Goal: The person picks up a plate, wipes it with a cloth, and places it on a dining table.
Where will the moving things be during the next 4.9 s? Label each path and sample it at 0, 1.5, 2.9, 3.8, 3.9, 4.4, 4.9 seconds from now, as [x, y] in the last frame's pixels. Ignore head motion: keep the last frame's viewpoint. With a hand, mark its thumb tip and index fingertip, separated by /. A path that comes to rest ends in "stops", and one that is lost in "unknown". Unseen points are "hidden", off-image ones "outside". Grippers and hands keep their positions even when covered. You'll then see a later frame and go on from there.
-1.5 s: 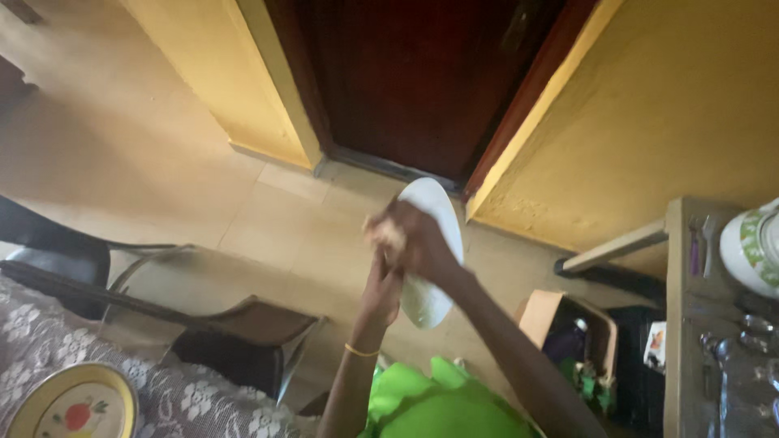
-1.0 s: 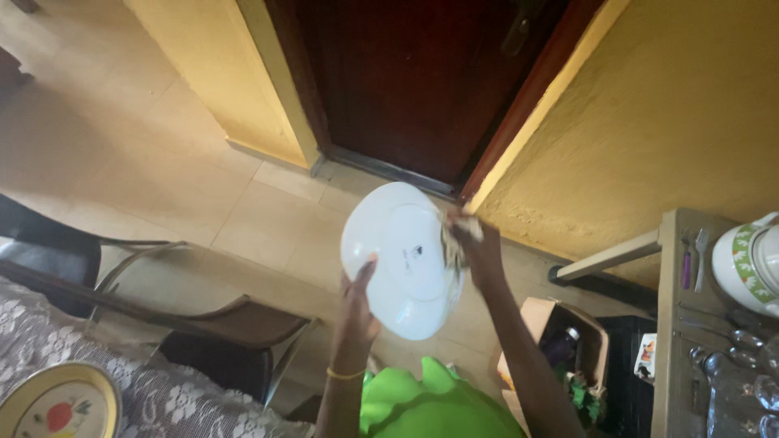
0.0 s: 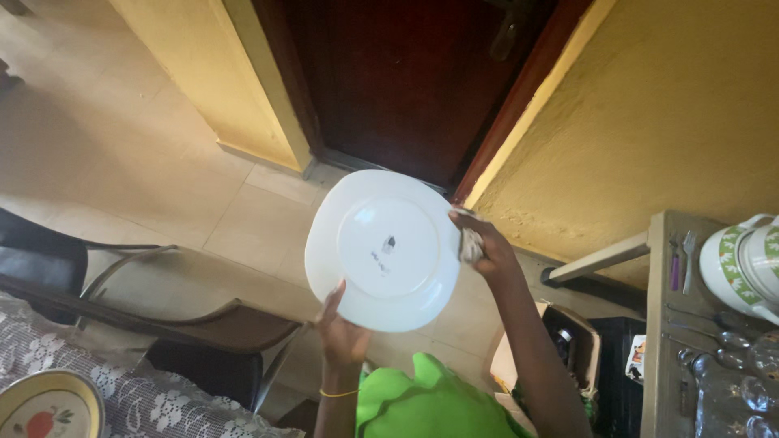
white plate with red and black arcs: [383, 251] [406, 252] [554, 336] outside outside outside [585, 369]
small whitish wiping cloth: [469, 241] hidden [644, 366] outside outside outside outside
left hand: [340, 289]/[355, 268] [357, 303]/[334, 270] [506, 312]/[519, 308] [617, 413]/[623, 407] [614, 414]/[618, 406] [601, 393]/[610, 389] [533, 352]/[535, 336]
right hand: [457, 218]/[455, 209] [500, 229]/[470, 219] [623, 356]/[641, 343] outside outside outside [645, 413]/[640, 401]

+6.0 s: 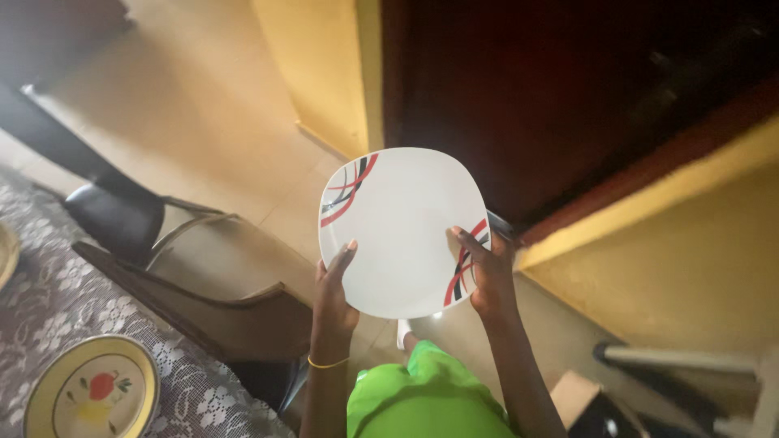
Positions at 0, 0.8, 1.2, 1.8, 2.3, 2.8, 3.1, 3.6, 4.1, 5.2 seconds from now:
white plate with red and black arcs: [404, 232] [237, 120] [85, 88] outside outside outside outside outside outside outside
left hand: [349, 249]/[348, 240] [200, 143]/[194, 155] [53, 120]/[57, 130] outside outside outside outside outside outside outside
right hand: [456, 234]/[461, 217] [269, 89]/[267, 84] [111, 57]/[114, 48] outside outside outside outside outside outside outside

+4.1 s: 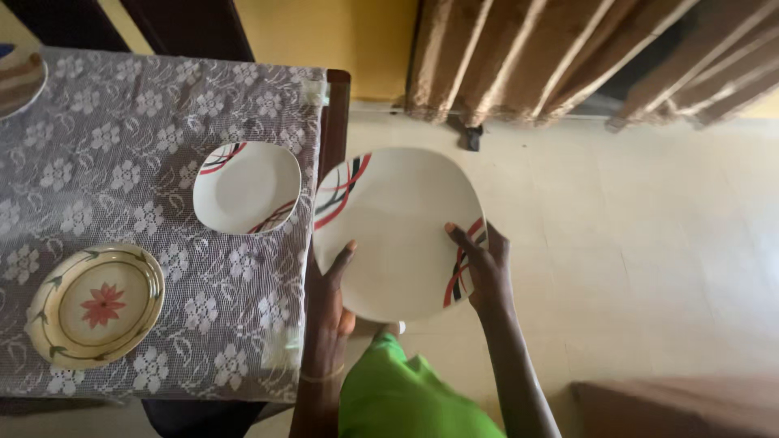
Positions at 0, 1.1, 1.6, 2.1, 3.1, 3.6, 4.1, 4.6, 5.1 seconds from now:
white plate with red and black arcs: [399, 234] [345, 39] [277, 47] [203, 70] [163, 111] [160, 107] [130, 111] stops
left hand: [355, 249]/[323, 222] [334, 38]/[321, 31] [248, 48]/[246, 47] [172, 70]/[166, 73] [129, 120]/[118, 123] [127, 107]/[107, 112] [117, 80]/[121, 81] [143, 74]/[139, 64] [148, 26]/[142, 14]
right hand: [449, 229]/[452, 223] outside outside [204, 5]/[203, 5] [156, 59]/[150, 52] [160, 63]/[147, 48] [136, 42]/[133, 50] [162, 31]/[162, 39] outside/[159, 4]

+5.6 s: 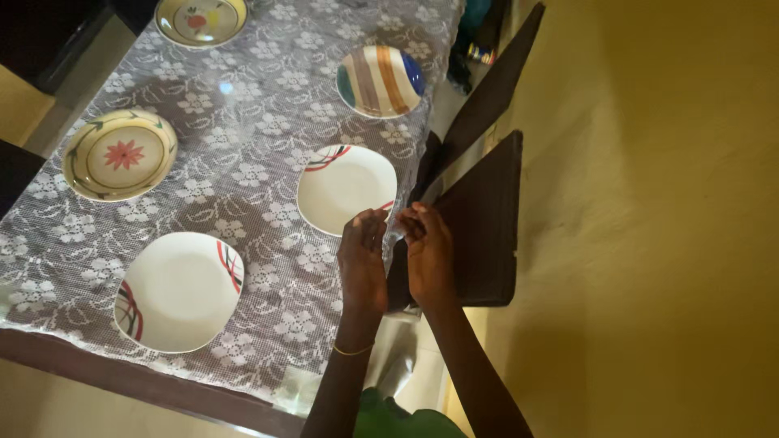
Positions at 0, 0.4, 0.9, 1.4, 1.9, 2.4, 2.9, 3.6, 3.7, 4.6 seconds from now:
multicolored striped plate: [380, 82] [380, 82] [380, 82] [368, 81] [369, 92] [377, 71] [377, 52] stops
left hand: [354, 223]/[369, 213] [338, 157]/[350, 147] [344, 84]/[351, 84] [345, 102]/[321, 95] [332, 105]/[325, 100] [341, 82]/[333, 74] [342, 84]/[334, 82] [279, 138]/[299, 126] [275, 157]/[292, 145] [259, 331]/[290, 313]
right hand: [425, 211]/[416, 208] [405, 139]/[400, 136] [400, 78]/[396, 79] [396, 91]/[408, 84] [417, 105]/[420, 103] [418, 84]/[424, 84] [393, 96]/[398, 88] [364, 128]/[359, 130] [363, 138]/[358, 141] [359, 299]/[348, 304]

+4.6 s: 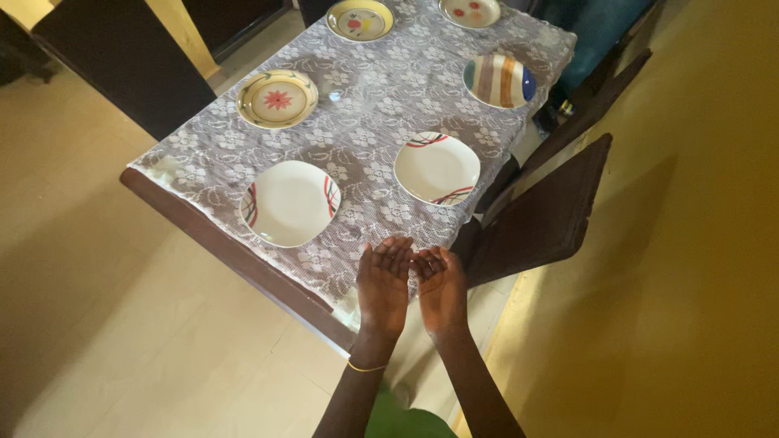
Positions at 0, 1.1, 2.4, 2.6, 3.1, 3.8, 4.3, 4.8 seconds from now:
left hand: [365, 248]/[392, 243] [105, 165]/[136, 163] outside outside outside outside outside outside
right hand: [447, 252]/[436, 253] [200, 181]/[192, 184] outside outside outside outside outside outside

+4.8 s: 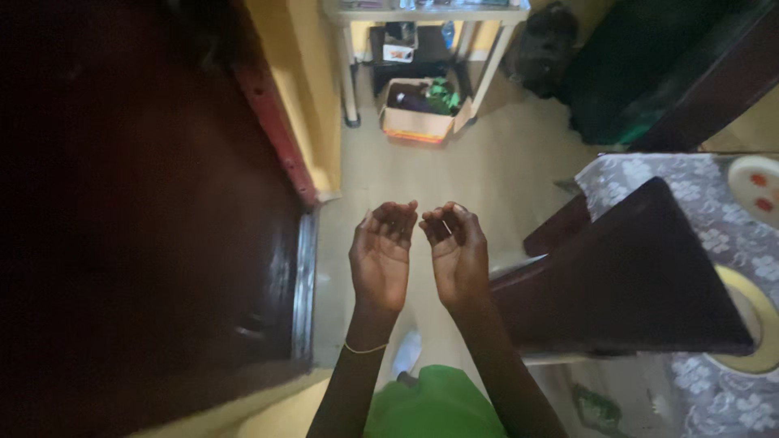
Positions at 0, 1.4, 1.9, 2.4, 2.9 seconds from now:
left hand: [366, 215]/[390, 208] outside outside outside outside
right hand: [461, 211]/[451, 212] outside outside outside outside

